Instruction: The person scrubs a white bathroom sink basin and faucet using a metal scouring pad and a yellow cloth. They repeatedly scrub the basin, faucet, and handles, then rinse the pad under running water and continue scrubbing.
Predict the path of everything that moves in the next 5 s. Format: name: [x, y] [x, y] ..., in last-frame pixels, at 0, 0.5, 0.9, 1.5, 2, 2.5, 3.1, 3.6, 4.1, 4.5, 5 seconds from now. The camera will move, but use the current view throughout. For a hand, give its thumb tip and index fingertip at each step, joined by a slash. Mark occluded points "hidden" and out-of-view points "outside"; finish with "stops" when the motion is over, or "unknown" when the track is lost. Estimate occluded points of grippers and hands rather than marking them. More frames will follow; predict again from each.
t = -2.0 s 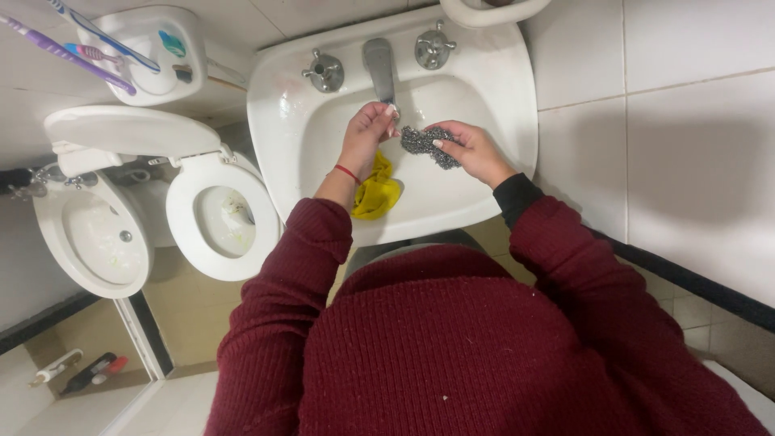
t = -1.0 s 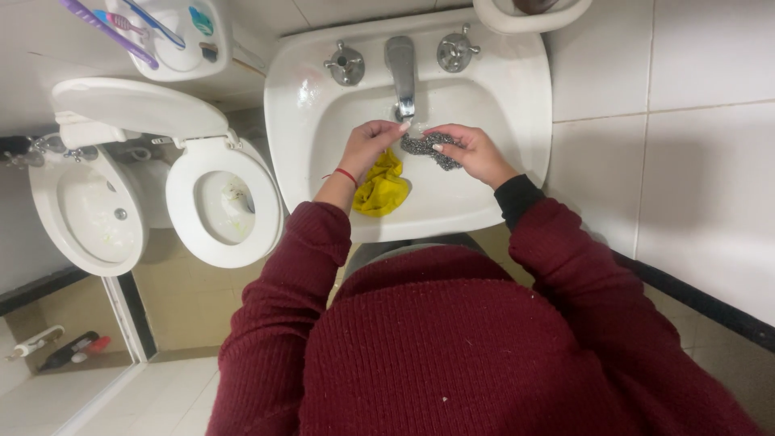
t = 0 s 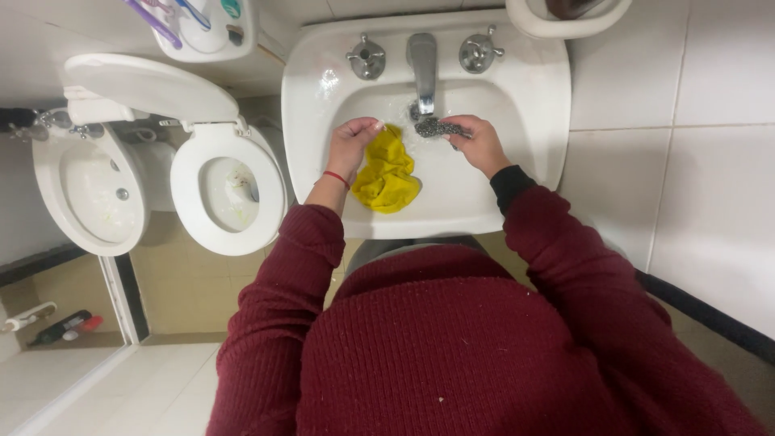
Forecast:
metal scouring pad: [443, 128] [436, 130] [439, 137] [416, 134] [406, 148] [400, 126] [420, 133] [417, 147] [304, 70] [317, 57] [335, 74]
left hand: [379, 124]/[377, 123] [338, 139]/[338, 141] [377, 147]/[375, 139] [422, 158]/[405, 158] [415, 176]/[404, 166] [382, 165]/[379, 155] [413, 119]/[413, 118] [411, 129]/[411, 129] [317, 138]/[311, 113] [326, 139]/[308, 102] [332, 145]/[318, 104]
right hand: [443, 138]/[440, 121] [442, 120]/[440, 109] [448, 126]/[446, 130] [459, 160]/[455, 153] [445, 164]/[445, 143] [399, 127]/[408, 128] [426, 135]/[431, 114] [413, 146]/[433, 150] [314, 93]/[301, 80] [316, 105]/[308, 67] [328, 121]/[327, 80]

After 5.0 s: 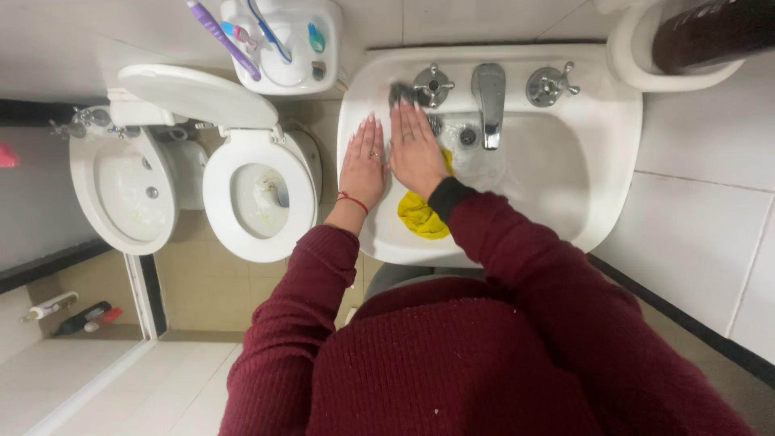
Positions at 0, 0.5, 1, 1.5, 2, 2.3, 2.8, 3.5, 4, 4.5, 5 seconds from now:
metal scouring pad: [404, 98] [406, 104] [457, 87] [484, 53] [444, 66] [454, 78] [429, 63] [451, 74] [437, 72] [426, 61] [447, 69]
left hand: [387, 163]/[379, 123] [384, 166]/[375, 126] [400, 140]/[394, 102] [408, 106]/[429, 83] [405, 112]/[415, 77] [398, 111]/[408, 75] [397, 107]/[399, 71] [408, 100]/[421, 68] [403, 103]/[413, 70] [401, 106]/[410, 69] [392, 108]/[419, 69]
right hand: [390, 142]/[396, 103] [403, 137]/[392, 109] [449, 126]/[446, 94] [490, 82]/[486, 50] [454, 66]/[430, 54] [471, 78]/[453, 65] [428, 47]/[415, 57] [447, 47]/[437, 56] [425, 49]/[430, 57] [431, 46]/[424, 54] [454, 85]/[450, 62]

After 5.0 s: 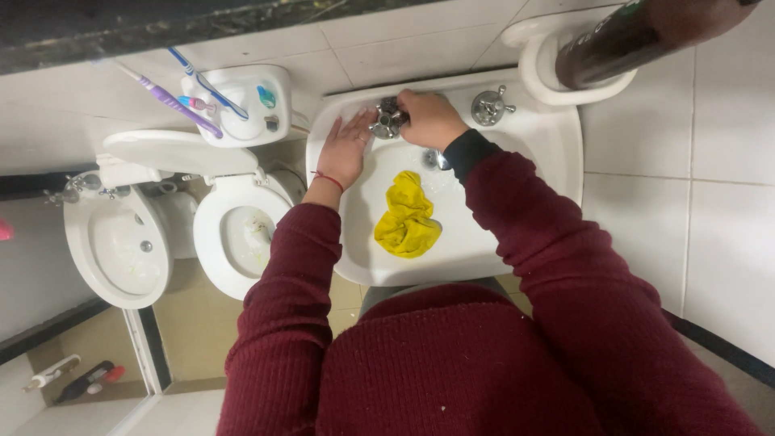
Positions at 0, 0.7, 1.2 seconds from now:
metal scouring pad: [397, 113] [444, 104] [358, 82]
left hand: [355, 152]/[374, 115] [348, 175]/[343, 145] [352, 188]/[349, 155]
right hand: [406, 125]/[400, 106] [451, 96]/[461, 89] [383, 80]/[376, 75]

